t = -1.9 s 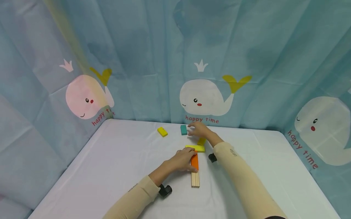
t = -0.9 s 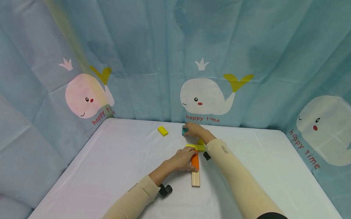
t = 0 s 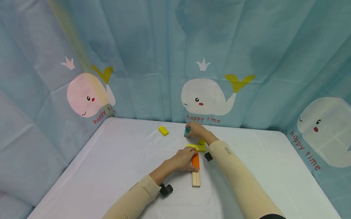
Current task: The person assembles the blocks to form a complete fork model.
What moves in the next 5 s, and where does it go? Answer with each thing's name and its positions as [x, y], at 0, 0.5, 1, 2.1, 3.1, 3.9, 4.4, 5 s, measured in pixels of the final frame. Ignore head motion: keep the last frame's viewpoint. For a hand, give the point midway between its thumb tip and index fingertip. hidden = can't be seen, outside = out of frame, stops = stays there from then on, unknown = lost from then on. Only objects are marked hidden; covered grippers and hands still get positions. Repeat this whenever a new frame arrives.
teal wooden block: [188, 131] [191, 133] [193, 136] [196, 139] stops
right hand: [182, 133] [186, 133] [188, 137] [190, 141] [191, 141] [191, 142] stops

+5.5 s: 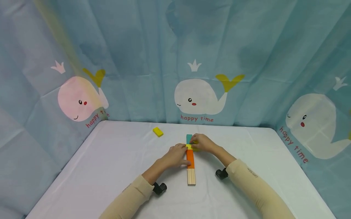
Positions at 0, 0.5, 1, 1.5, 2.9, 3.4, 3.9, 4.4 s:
left hand: [186, 157] [179, 150] [170, 142] [162, 136] [155, 132] [155, 132] [155, 133] [159, 133]
right hand: [187, 146] [184, 150] [185, 156] [185, 161] stops

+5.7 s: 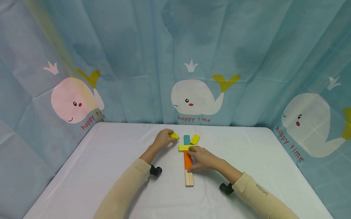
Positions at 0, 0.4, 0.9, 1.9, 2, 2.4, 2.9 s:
left hand: [172, 136] [174, 138] [176, 140] stops

